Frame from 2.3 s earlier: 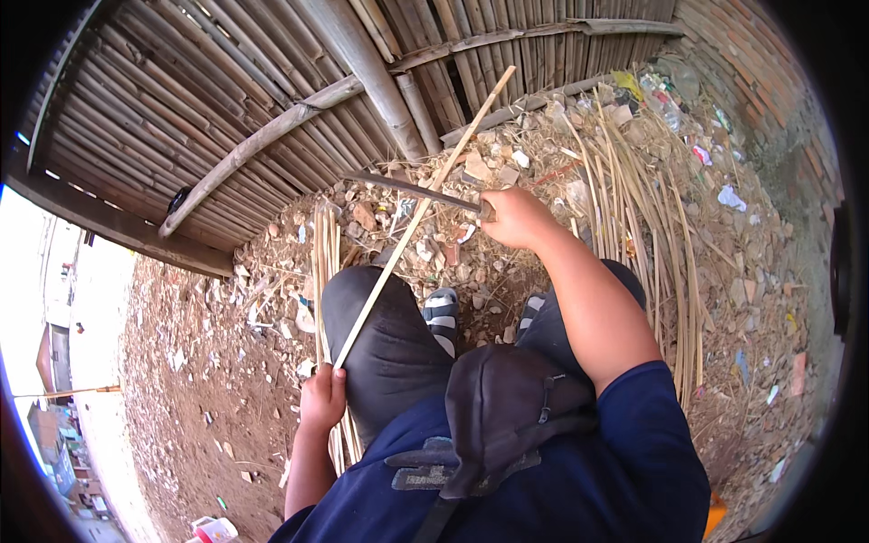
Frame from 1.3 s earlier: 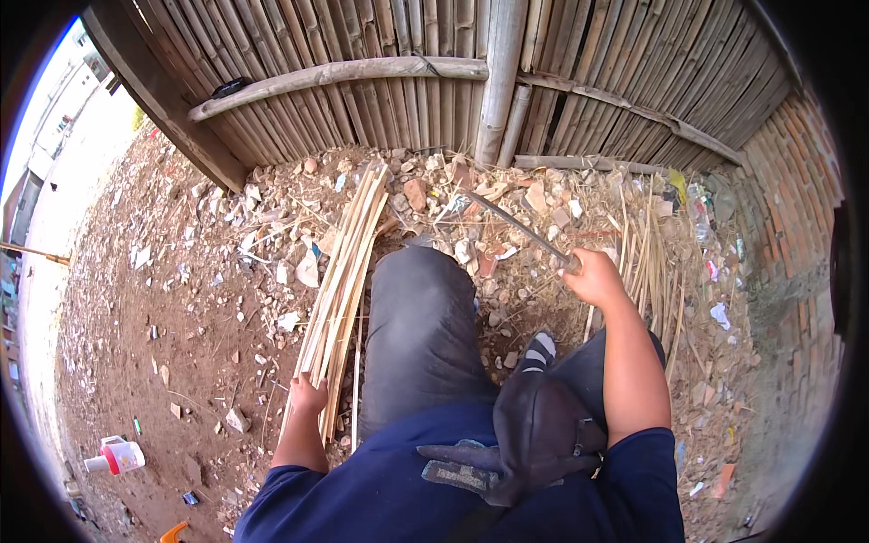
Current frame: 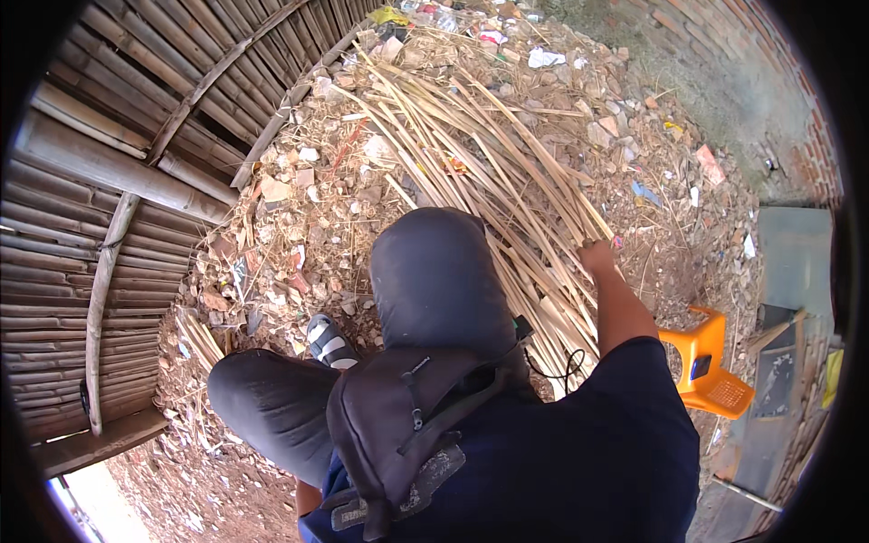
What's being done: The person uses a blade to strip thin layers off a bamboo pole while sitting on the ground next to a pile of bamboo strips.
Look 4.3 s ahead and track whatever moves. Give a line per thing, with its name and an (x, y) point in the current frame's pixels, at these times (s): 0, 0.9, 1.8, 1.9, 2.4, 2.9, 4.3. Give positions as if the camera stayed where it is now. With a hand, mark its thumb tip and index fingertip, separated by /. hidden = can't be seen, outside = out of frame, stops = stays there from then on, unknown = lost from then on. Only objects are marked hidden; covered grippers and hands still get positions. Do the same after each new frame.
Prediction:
left hand: (319, 475)/(308, 477) (312, 474)/(300, 475) (320, 447)/(311, 450) (320, 440)/(312, 442) (319, 422)/(312, 425) (321, 411)/(315, 413) (330, 422)/(325, 422)
right hand: (574, 251)/(589, 250) (536, 321)/(540, 310) (492, 277)/(496, 265) (497, 280)/(502, 269) (516, 286)/(524, 270) (543, 280)/(547, 274) (576, 279)/(584, 267)

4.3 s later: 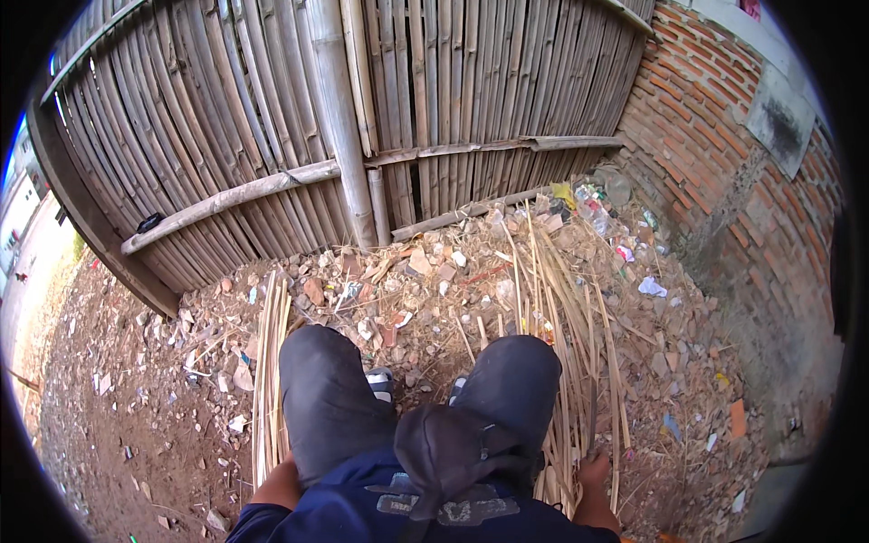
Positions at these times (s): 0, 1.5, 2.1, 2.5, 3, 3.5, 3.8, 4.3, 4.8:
machete: (592, 418) (520, 367) (546, 331) (614, 296) (576, 313) (443, 324) (390, 309) (356, 322) (345, 340)
thin bamboo strip: hidden (475, 361) (468, 338) (475, 328) (436, 304) (403, 323) (387, 316) (372, 329) (368, 333)
left hand: (313, 442)/(306, 440) (356, 314)/(352, 290) (351, 327)/(333, 314) (341, 336)/(325, 326) (302, 380)/(288, 386) (302, 417)/(291, 429) (302, 416)/(293, 428) (298, 413)/(287, 426) (298, 408)/(288, 420)
right hand: (584, 460)/(595, 455) (575, 403)/(574, 379) (597, 366)/(599, 342) (649, 345)/(657, 322) (593, 360)/(602, 340) (478, 348)/(480, 324) (439, 330)/(441, 307) (417, 339)/(415, 319) (410, 344)/(409, 324)

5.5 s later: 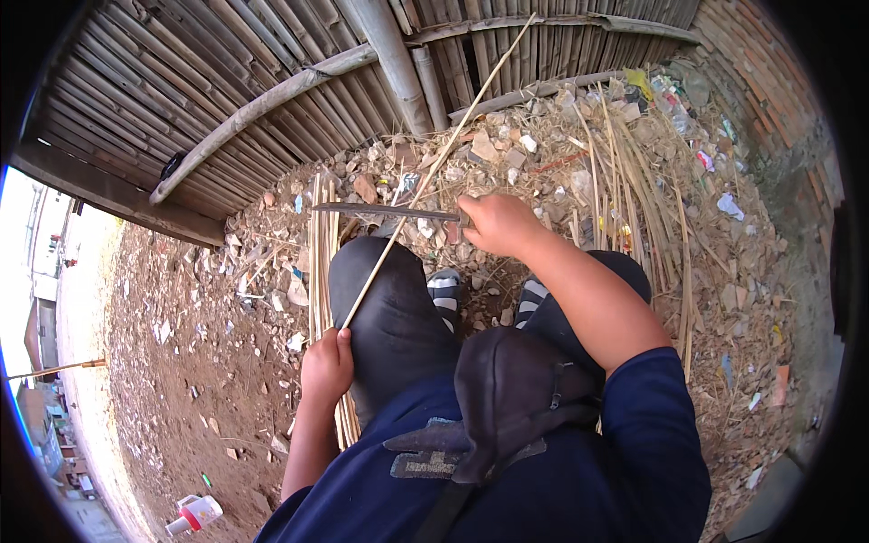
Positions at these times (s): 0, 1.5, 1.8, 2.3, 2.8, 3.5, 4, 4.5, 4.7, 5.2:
machete: (392, 212) (424, 175) (390, 228) (398, 200) (414, 178) (446, 173) (424, 184) (415, 185) (401, 219) (403, 223)
thin bamboo strip: (402, 224) (421, 236) (415, 228) (405, 223) (402, 226) (413, 224) (418, 233) (425, 226) (432, 216) (448, 218)
right hand: (467, 231)/(470, 211) (484, 216)/(489, 202) (465, 248)/(468, 232) (475, 227)/(476, 214) (480, 220)/(482, 207) (490, 213)/(494, 198) (485, 221)/(489, 208) (483, 221)/(486, 209) (477, 232)/(476, 218) (478, 239)/(484, 219)

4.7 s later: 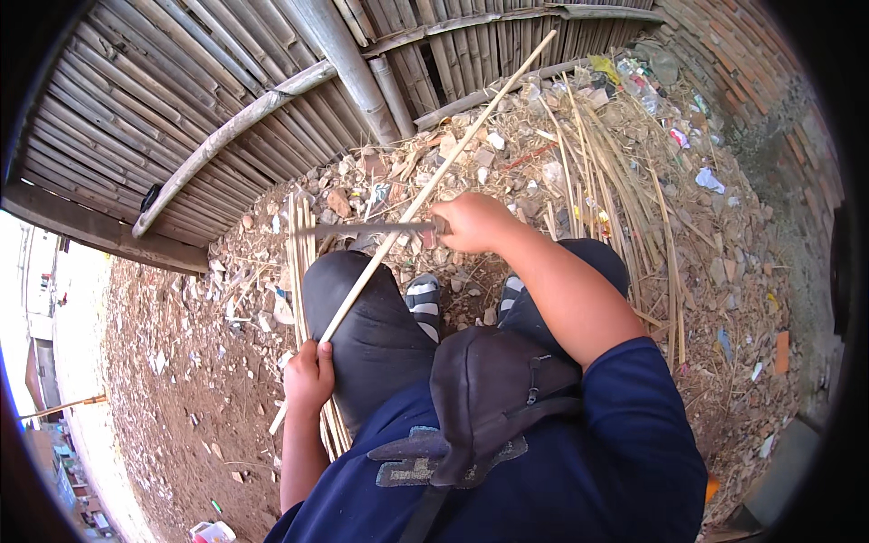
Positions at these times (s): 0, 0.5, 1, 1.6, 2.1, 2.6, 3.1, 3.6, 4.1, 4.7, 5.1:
machete: (372, 228) (374, 232) (401, 224) (424, 210) (409, 201) (418, 206) (453, 154) (445, 161) (445, 163) (413, 224) (413, 222)
thin bamboo strip: (403, 223) (419, 224) (446, 230) (477, 215) (463, 199) (475, 194) (466, 194) (452, 196) (449, 198) (444, 217) (447, 220)
left hand: (326, 343)/(318, 361) (329, 345)/(319, 364) (339, 332)/(327, 336) (359, 306)/(339, 276) (347, 297)/(329, 270) (352, 307)/(329, 279) (349, 310)/(329, 281) (345, 312)/(322, 284) (347, 309)/(326, 283) (338, 341)/(326, 346) (339, 337)/(327, 348)
right hand: (449, 235)/(447, 221) (449, 241)/(454, 221) (475, 243)/(481, 227) (489, 242)/(500, 224) (478, 237)/(481, 216) (487, 238)/(485, 214) (507, 213)/(510, 200) (497, 212)/(504, 201) (497, 211)/(504, 203) (493, 241)/(492, 226) (493, 239)/(498, 226)

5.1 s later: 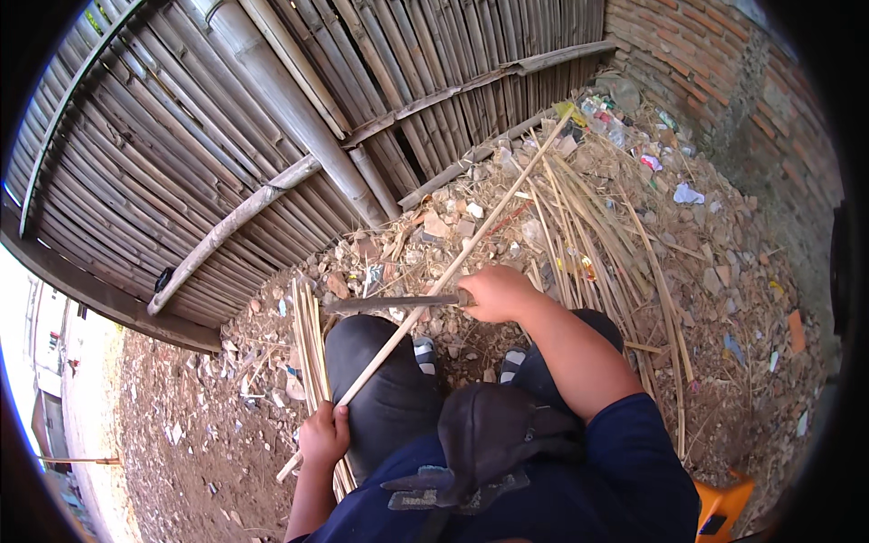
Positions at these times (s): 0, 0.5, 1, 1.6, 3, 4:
machete: (398, 301) (391, 321) (393, 304) (407, 280) (388, 311) (438, 239)
thin bamboo strip: (430, 295) (429, 283) (418, 281) (427, 285) (433, 288) (420, 283)
right hand: (470, 307)/(475, 294) (468, 316)/(467, 303) (471, 308)/(465, 296) (479, 299)/(480, 290) (468, 313)/(464, 300) (480, 272)/(486, 264)

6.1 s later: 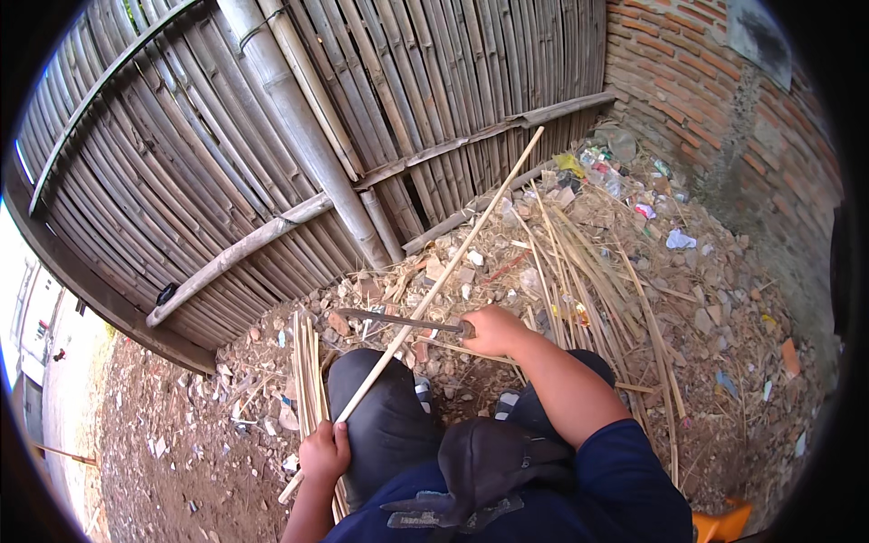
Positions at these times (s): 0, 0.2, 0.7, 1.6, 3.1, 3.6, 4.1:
machete: (403, 320) (405, 325) (396, 343) (397, 329) (407, 324) (436, 275) (442, 270)
right hand: (465, 343)/(463, 327) (467, 340)/(467, 327) (466, 347)/(465, 337) (463, 347)/(458, 334) (469, 339)/(468, 327) (484, 317)/(486, 310) (488, 312)/(488, 304)

